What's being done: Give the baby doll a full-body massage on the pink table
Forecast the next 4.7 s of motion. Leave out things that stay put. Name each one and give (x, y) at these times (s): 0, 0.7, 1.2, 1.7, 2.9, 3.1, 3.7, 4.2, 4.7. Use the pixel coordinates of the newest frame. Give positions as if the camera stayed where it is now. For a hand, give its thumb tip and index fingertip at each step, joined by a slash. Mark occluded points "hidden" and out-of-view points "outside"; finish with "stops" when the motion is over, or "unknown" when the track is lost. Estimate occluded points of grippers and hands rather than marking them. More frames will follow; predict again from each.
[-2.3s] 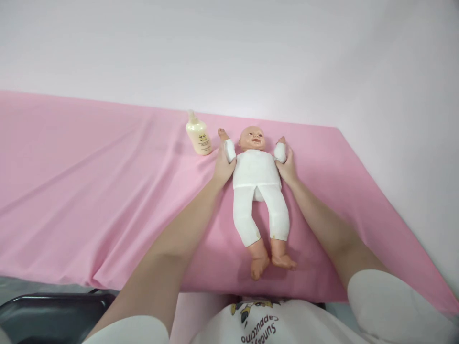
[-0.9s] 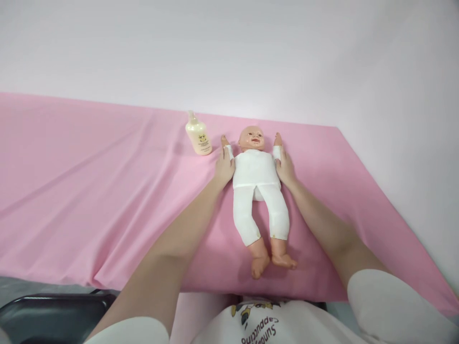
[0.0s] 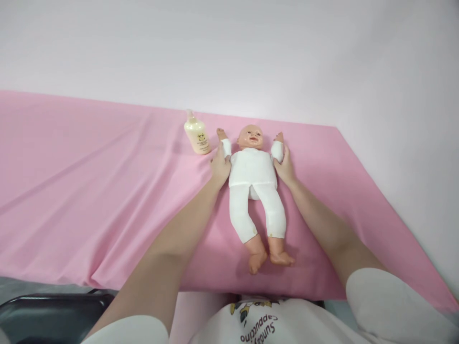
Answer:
left hand: (230, 155)/(222, 141) (244, 164)/(243, 155) (233, 156)/(227, 143) (234, 157)/(226, 145) (241, 157)/(240, 152) (238, 155)/(232, 143) (233, 158)/(230, 145) (233, 154)/(215, 135) (244, 163)/(242, 158)
right hand: (271, 157)/(282, 143) (267, 163)/(268, 153) (271, 157)/(278, 142) (271, 158)/(277, 142) (273, 156)/(285, 139) (274, 155)/(284, 138) (272, 158)/(273, 146) (278, 153)/(302, 141) (270, 161)/(272, 159)

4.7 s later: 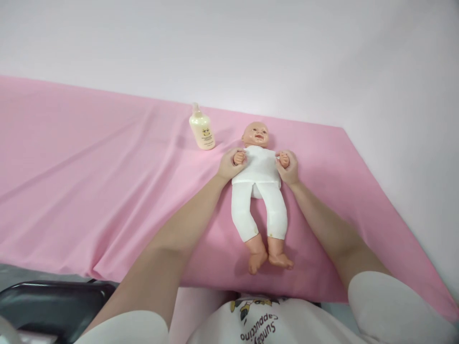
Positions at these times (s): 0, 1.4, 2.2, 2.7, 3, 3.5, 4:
left hand: (247, 160)/(245, 155) (238, 151)/(231, 138) (247, 161)/(248, 155) (241, 151)/(235, 136) (239, 152)/(233, 141) (238, 152)/(229, 138) (248, 161)/(247, 151)
right hand: (274, 160)/(276, 158) (276, 155)/(286, 141) (272, 161)/(272, 149) (279, 154)/(284, 137) (278, 155)/(281, 144) (277, 155)/(284, 142) (267, 162)/(272, 153)

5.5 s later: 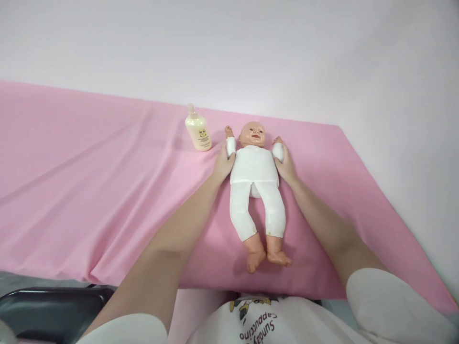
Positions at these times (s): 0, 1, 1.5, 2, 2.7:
left hand: (236, 152)/(227, 139) (243, 154)/(239, 146) unknown

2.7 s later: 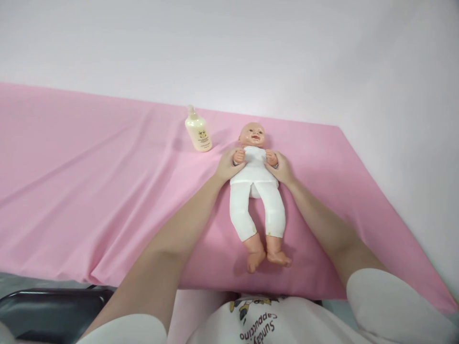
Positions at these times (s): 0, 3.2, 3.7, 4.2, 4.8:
left hand: (246, 161)/(245, 153) (230, 146)/(228, 143) unknown
right hand: (263, 162)/(266, 156) (298, 198)/(276, 202) (294, 182)/(273, 188) (300, 212)/(278, 218) (295, 185)/(274, 192)

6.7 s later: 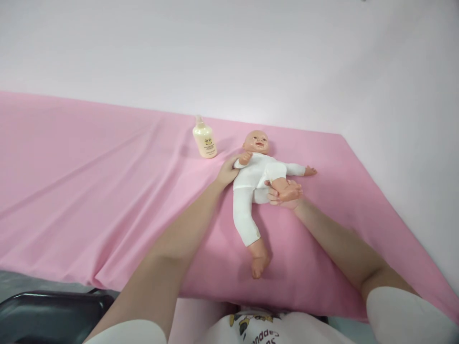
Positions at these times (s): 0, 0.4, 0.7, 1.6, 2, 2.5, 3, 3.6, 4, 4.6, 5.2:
left hand: (246, 166)/(246, 158) (228, 152)/(224, 151) (239, 161)/(239, 155) (226, 150)/(228, 152) (250, 166)/(248, 157) (227, 149)/(221, 148) (243, 166)/(247, 157) (222, 149)/(224, 151) (251, 169)/(249, 160) (226, 150)/(223, 151) (245, 164)/(242, 156)
right hand: (287, 180)/(266, 184) (294, 233)/(272, 234) (301, 199)/(280, 203) (297, 211)/(278, 217) (288, 179)/(272, 186) (290, 222)/(273, 222) (286, 175)/(273, 182) (289, 219)/(270, 223) (282, 177)/(269, 186) (289, 222)/(273, 224) (285, 180)/(272, 188)

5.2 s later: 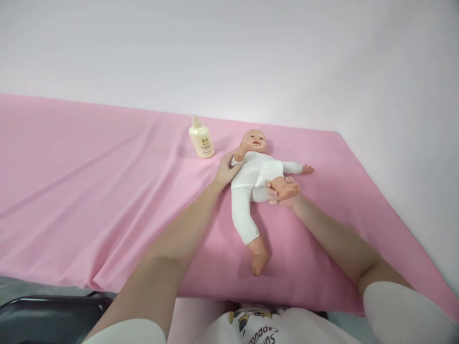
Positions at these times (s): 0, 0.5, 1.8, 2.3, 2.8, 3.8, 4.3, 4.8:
left hand: (242, 163)/(239, 156) (215, 150)/(215, 150) (241, 163)/(241, 157) (227, 152)/(224, 152) (235, 155)/(234, 155) (248, 169)/(246, 160) (232, 154)/(229, 151) (239, 161)/(240, 156)
right hand: (283, 178)/(269, 187) (288, 211)/(269, 215) (289, 180)/(275, 189) (287, 208)/(268, 212) (292, 182)/(276, 192) (299, 187)/(279, 197) (289, 201)/(272, 208) (292, 185)/(276, 195)

